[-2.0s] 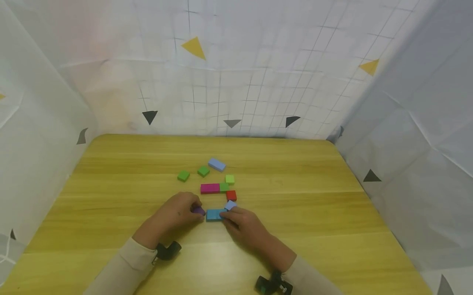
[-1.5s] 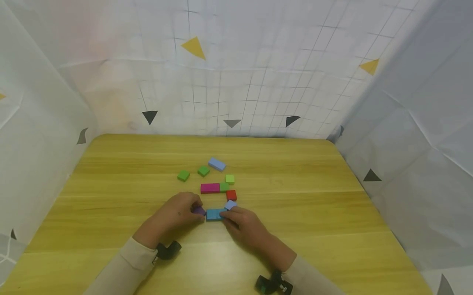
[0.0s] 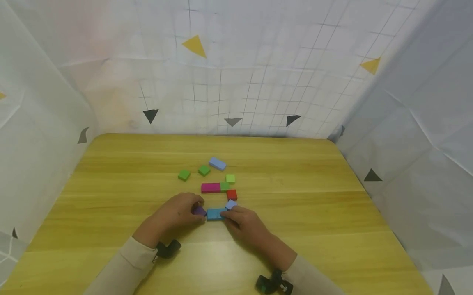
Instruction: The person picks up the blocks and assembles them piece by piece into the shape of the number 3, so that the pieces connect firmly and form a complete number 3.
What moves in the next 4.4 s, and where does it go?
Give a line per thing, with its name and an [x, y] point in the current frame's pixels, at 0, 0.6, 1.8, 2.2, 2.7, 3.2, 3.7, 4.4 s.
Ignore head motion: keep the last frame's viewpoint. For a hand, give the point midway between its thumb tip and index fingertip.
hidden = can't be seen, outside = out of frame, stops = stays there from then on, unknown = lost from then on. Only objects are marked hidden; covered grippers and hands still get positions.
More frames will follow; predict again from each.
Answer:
left hand: [209, 212] [209, 210] [206, 200] [204, 194] [206, 190] [207, 187] stops
right hand: [227, 218] [227, 218] [227, 218] [227, 218] [227, 218] [227, 217] [226, 217] [234, 208]

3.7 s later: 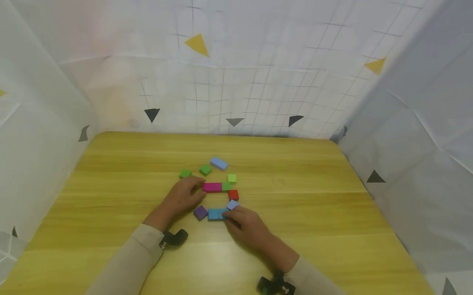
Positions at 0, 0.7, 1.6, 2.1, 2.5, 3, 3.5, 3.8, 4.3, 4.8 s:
green square block: [205, 170] [205, 170] [205, 170] [205, 170] [205, 170] [205, 170] [206, 170] [209, 169] [216, 167] [221, 166]
right hand: [229, 219] [237, 210] [235, 176] [223, 170] [214, 169] [211, 168] [213, 172] [217, 171] [224, 170] [228, 169]

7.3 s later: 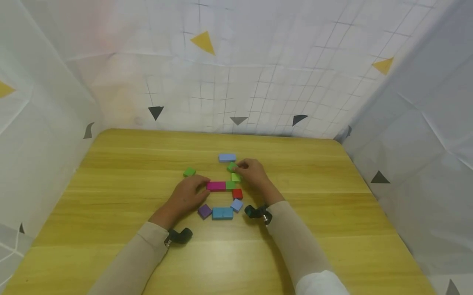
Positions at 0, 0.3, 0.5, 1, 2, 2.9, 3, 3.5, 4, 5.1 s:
light blue rectangular block: [227, 157] [227, 157] [227, 157] [227, 157] [224, 158] [218, 161] [218, 162] [218, 164] [218, 164] hidden
right hand: [240, 168] [240, 168] [240, 168] [243, 162] [232, 157] [227, 160] [227, 161] [227, 163] [227, 164] [197, 168]

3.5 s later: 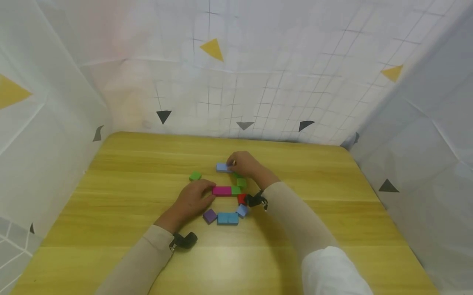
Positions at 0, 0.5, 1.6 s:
right hand: [233, 167] [233, 168] [203, 171]

